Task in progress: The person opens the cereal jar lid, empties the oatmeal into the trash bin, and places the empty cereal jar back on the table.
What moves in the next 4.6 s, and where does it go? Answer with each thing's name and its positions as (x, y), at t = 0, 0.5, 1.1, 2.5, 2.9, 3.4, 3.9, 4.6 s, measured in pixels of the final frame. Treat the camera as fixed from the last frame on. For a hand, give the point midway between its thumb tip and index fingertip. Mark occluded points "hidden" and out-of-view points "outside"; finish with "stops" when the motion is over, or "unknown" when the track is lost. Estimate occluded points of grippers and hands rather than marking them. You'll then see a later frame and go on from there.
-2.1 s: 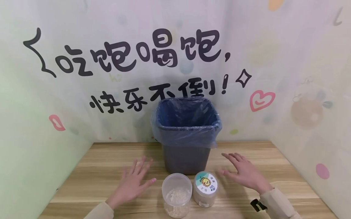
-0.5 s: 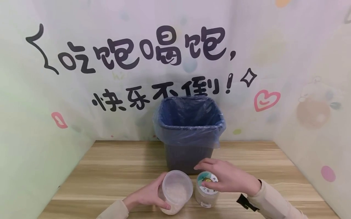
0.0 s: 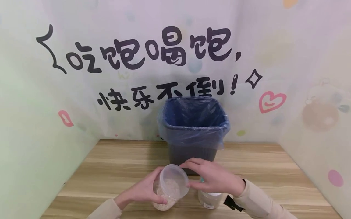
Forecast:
clear plastic cereal jar: (169, 189) (169, 191) (171, 193) (174, 179) (174, 180) (175, 179) (172, 183) (160, 177)
translucent round jar lid: (174, 181) (180, 183) (182, 186) (183, 175) (183, 176) (186, 175) (193, 172) (232, 174)
left hand: (168, 185) (173, 185) (177, 187) (176, 179) (177, 178) (177, 177) (174, 176) (159, 171)
right hand: (183, 176) (173, 182) (174, 186) (176, 172) (176, 180) (178, 172) (188, 178) (228, 173)

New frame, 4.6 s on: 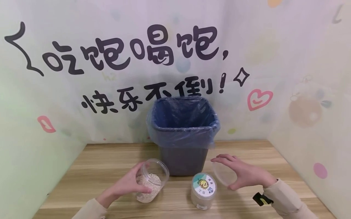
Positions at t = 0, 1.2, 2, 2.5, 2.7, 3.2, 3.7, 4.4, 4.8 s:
clear plastic cereal jar: (151, 181) (144, 190) (139, 192) (133, 182) (130, 177) (127, 165) (127, 159) (127, 127) (133, 106)
left hand: (150, 175) (142, 183) (137, 187) (132, 177) (129, 171) (127, 161) (127, 155) (127, 125) (134, 105)
right hand: (219, 173) (218, 132) (209, 111) (210, 112) stops

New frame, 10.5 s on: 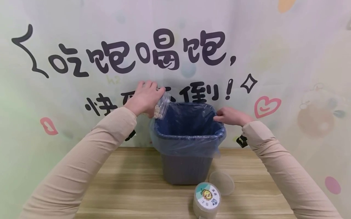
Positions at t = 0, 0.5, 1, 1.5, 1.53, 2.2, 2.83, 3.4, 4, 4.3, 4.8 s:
clear plastic cereal jar: (154, 102) (153, 101) (152, 102) (146, 105) (147, 105) (150, 105) (153, 104) stops

